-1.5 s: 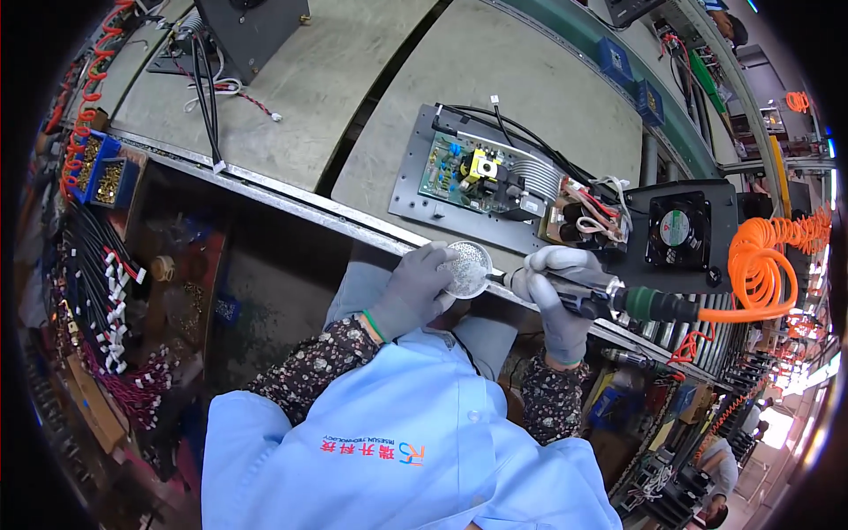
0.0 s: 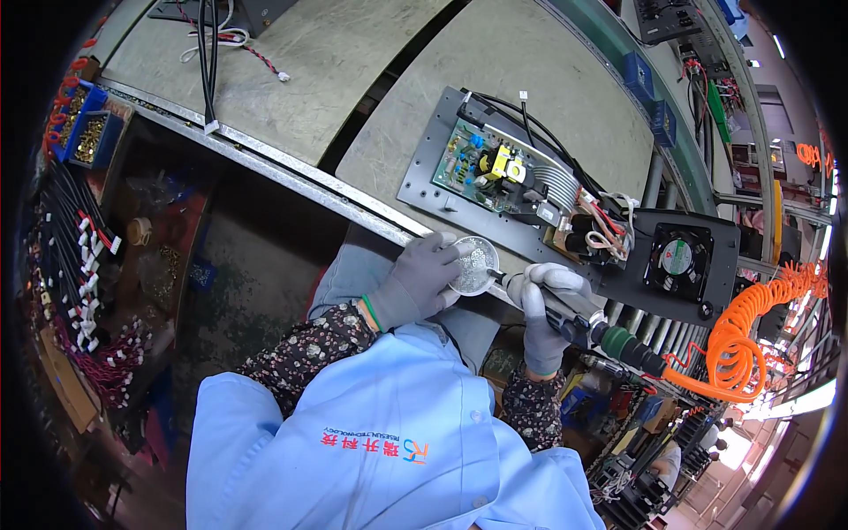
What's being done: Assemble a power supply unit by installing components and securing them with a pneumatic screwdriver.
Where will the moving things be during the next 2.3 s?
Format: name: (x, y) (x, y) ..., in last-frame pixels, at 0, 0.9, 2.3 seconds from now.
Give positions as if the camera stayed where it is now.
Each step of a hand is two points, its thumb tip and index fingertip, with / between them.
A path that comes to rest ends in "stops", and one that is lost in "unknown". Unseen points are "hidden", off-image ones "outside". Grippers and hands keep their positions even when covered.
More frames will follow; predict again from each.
pneumatic screwdriver with orange hose: (583, 322) (610, 225) (584, 323)
right hand: (526, 287)/(552, 276) (553, 191)/(577, 181) (529, 284)/(557, 271)

